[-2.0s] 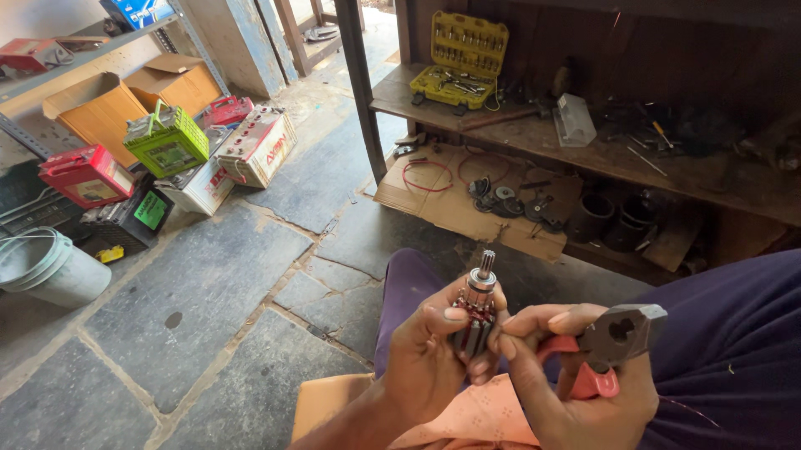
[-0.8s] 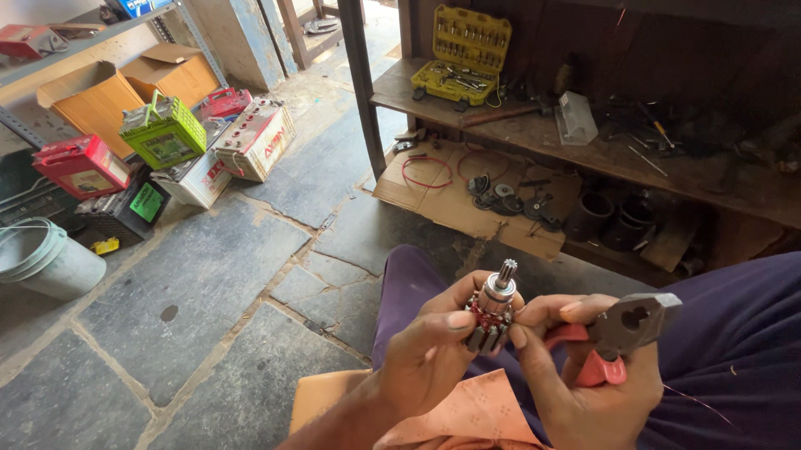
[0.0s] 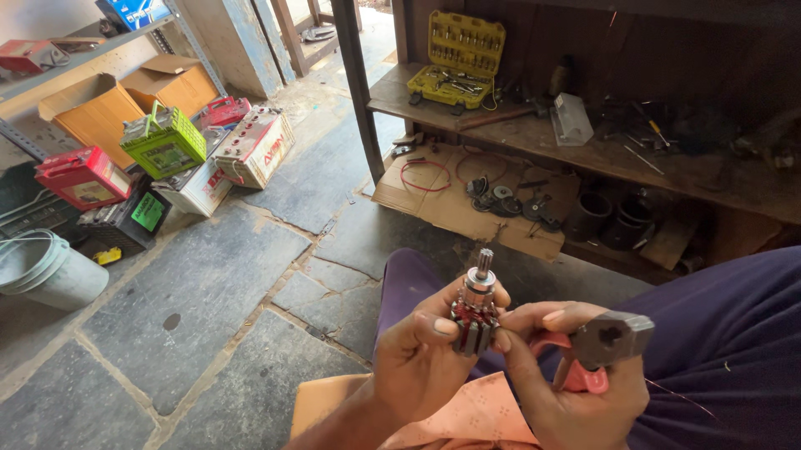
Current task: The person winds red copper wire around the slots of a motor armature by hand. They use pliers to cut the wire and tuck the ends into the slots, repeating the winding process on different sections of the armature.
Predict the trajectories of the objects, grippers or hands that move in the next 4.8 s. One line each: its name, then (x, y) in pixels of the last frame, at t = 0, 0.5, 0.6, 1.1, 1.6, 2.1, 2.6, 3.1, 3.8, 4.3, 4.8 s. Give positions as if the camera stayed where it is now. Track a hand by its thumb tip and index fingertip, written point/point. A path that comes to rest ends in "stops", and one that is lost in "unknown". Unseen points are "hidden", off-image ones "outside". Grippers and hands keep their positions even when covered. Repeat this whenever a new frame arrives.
motor armature with red windings: (473, 320) (465, 314) (465, 313) (459, 306) (465, 300) (471, 298) (476, 296) (455, 269) (456, 265) (471, 232) (452, 233)
red-handled pliers: (593, 351) (568, 355) (567, 350) (546, 354) (562, 320) (563, 325) (560, 336) (646, 339) (464, 425) (469, 432) (475, 441)
thin red copper wire: (499, 326) (489, 320) (490, 321) (480, 328) (485, 333) (493, 344) (498, 356) hidden hidden hidden hidden
left hand: (446, 325)/(496, 296) (438, 313)/(486, 288) (437, 308)/(485, 285) (433, 300)/(479, 278) (444, 297)/(479, 272) (458, 294)/(483, 269) (472, 288)/(489, 262) (459, 283)/(461, 236) (473, 289)/(465, 237) (479, 252)/(474, 210) (460, 238)/(455, 207)
right hand: (503, 333)/(556, 310) (491, 329)/(535, 314) (487, 329)/(529, 316) (483, 335)/(517, 318) (490, 341)/(523, 311) (502, 351)/(528, 311) (511, 374)/(527, 326) (593, 345)/(597, 331) (489, 435)/(479, 413) (482, 276)/(502, 216) (491, 270)/(485, 258)

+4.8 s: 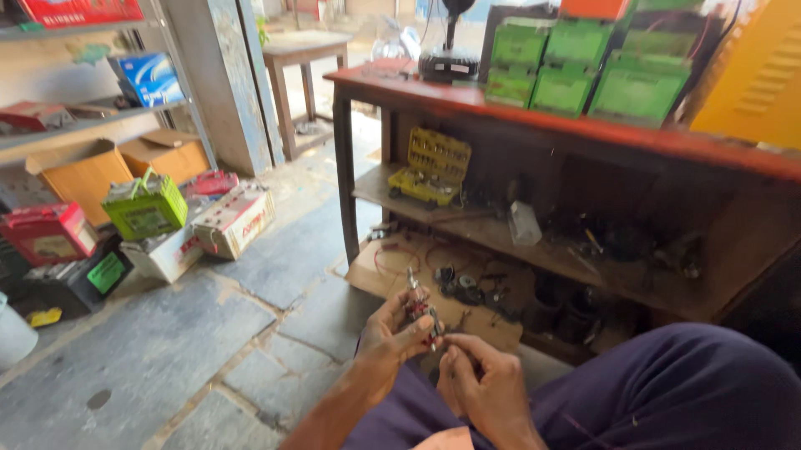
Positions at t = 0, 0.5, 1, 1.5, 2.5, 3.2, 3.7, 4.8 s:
motor armature with red windings: (423, 316) (426, 332) (429, 332) (435, 337) (457, 363) (448, 358) (437, 346) (451, 363)
thin red copper wire: hidden (448, 362) (450, 366) (450, 376) (470, 373) (470, 402) (459, 410) (474, 421)
left hand: (429, 320)/(426, 295) (422, 336)/(427, 309) (413, 327)/(438, 308) (428, 345)/(440, 308) (452, 370)/(475, 352) (424, 338)/(464, 352) (401, 331)/(460, 331) (435, 360)/(467, 337)
right hand: (455, 350)/(450, 339) (457, 370)/(444, 363) (460, 377)/(449, 365) (458, 387)/(450, 376) (470, 374)/(480, 365) (476, 398)/(485, 385) (474, 430)/(481, 411) (486, 429)/(491, 411)

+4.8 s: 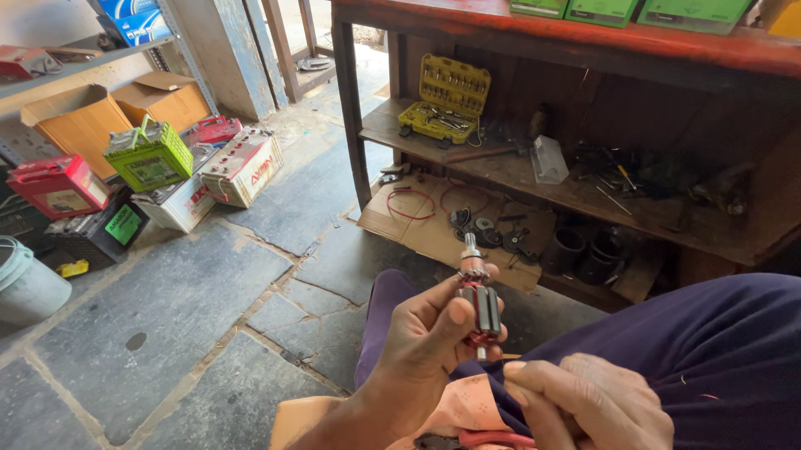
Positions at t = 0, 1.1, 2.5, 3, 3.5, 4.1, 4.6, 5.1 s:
motor armature with red windings: (478, 305) (498, 326) (506, 332) (507, 336) (508, 342) (500, 339) (500, 352) (490, 339)
thin red copper wire: (504, 368) (509, 327) (537, 308) (536, 308) (538, 319) (530, 319) (536, 329) (521, 340)
left hand: (461, 303)/(495, 276) (492, 334)/(515, 331) (518, 385)/(524, 303) (514, 379)/(523, 307) (512, 376)/(526, 310) (497, 374)/(522, 307) (492, 386)/(524, 324) (478, 363)/(514, 304)
right hand: (517, 375)/(525, 357) (514, 329)/(526, 312) (541, 312)/(557, 296) (540, 311)/(556, 294) (544, 323)/(563, 306) (532, 324)/(545, 313) (541, 332)/(556, 322) (533, 347)/(535, 329)

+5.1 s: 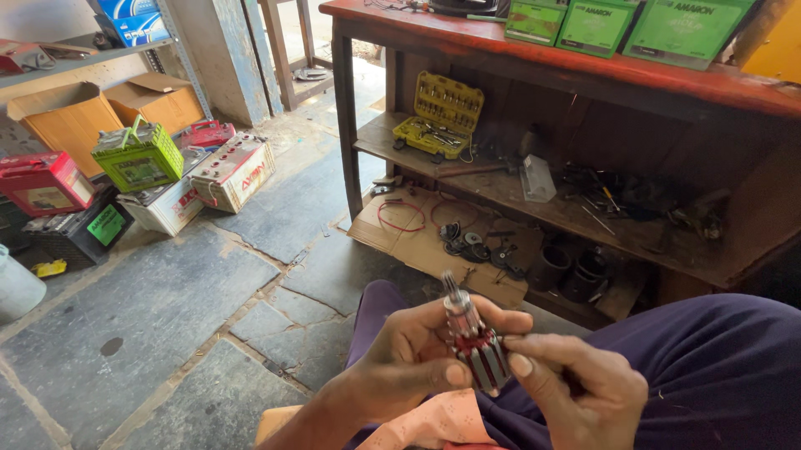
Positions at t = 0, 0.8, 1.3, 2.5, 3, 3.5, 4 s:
motor armature with red windings: (476, 344) (455, 328) (462, 337) (458, 336) (458, 332) (455, 336) (451, 325)
left hand: (463, 366)/(499, 311) (437, 340)/(470, 288) (452, 369)/(480, 308) (444, 352)/(473, 296) (442, 343)/(473, 290) (439, 349)/(471, 293) (432, 340)/(463, 285)
right hand: (517, 353)/(519, 335) (500, 360)/(506, 347) (505, 363)/(505, 347) (512, 367)/(501, 362) (493, 369)/(502, 362) (494, 370)/(508, 367) (490, 361)/(508, 358)

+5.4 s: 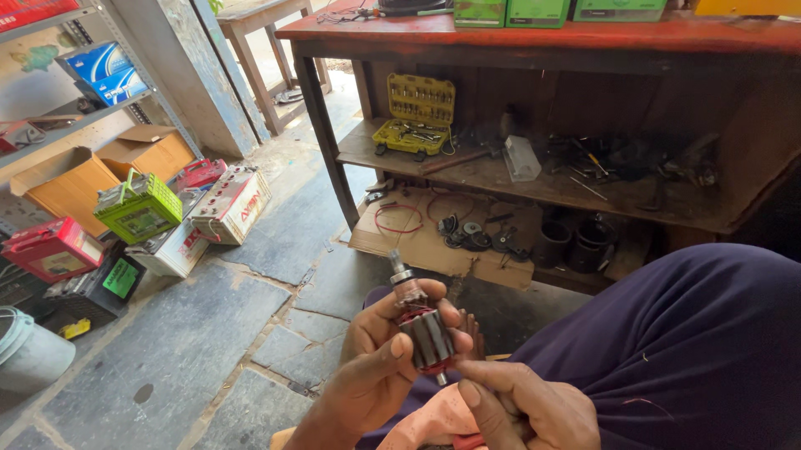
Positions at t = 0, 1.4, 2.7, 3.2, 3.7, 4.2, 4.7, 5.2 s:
motor armature with red windings: (423, 328) (443, 343) (460, 360) (459, 366) (453, 376) (431, 357) (419, 333) (423, 335)
thin red copper wire: (458, 373) (458, 352) (497, 349) (495, 345) (493, 348) (484, 359) (458, 376) (452, 389)
left hand: (400, 336)/(437, 287) (440, 355)/(462, 329) (464, 410)/(479, 326) (456, 405)/(481, 326) (445, 416)/(474, 324) (421, 390)/(450, 322) (393, 337)/(431, 289) (420, 355)/(430, 297)
right hand: (472, 379)/(474, 362) (467, 349)/(471, 332) (497, 345)/(518, 338) (497, 341)/(514, 336) (501, 347)/(511, 340) (490, 360)/(498, 353) (461, 377)/(466, 373) (459, 388)/(465, 384)

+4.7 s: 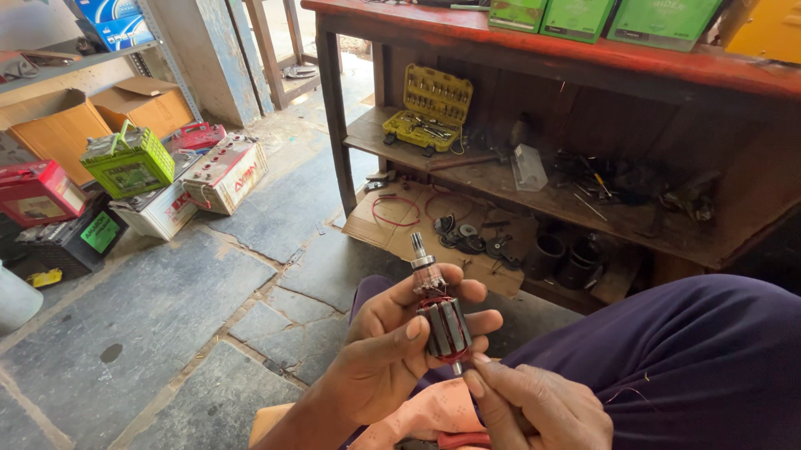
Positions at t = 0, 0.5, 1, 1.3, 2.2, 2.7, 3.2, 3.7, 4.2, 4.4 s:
motor armature with red windings: (442, 315) (445, 318) (441, 318) (446, 324) (457, 335) (462, 340) (455, 346) (441, 333) (427, 320) (431, 309)
thin red copper wire: (472, 363) (463, 374) (469, 358) (474, 342) (489, 328) (497, 326) (498, 323) (484, 333) (462, 346) (464, 355)
left hand: (419, 315)/(455, 273) (447, 335)/(452, 282) (448, 337)/(448, 288) (449, 339)/(455, 295) (471, 383)/(475, 309) (468, 377)/(485, 303) (451, 387)/(481, 320) (428, 357)/(456, 297) (407, 319)/(438, 271) (408, 307)/(440, 267)
right hand: (475, 364)/(481, 361) (471, 375)/(477, 371) (475, 359)/(487, 343) (479, 347)/(489, 325) (491, 332)/(506, 324) (501, 329)/(509, 321) (502, 329)/(501, 319) (493, 342)/(494, 326) (471, 362)/(477, 333) (468, 360)/(476, 343)

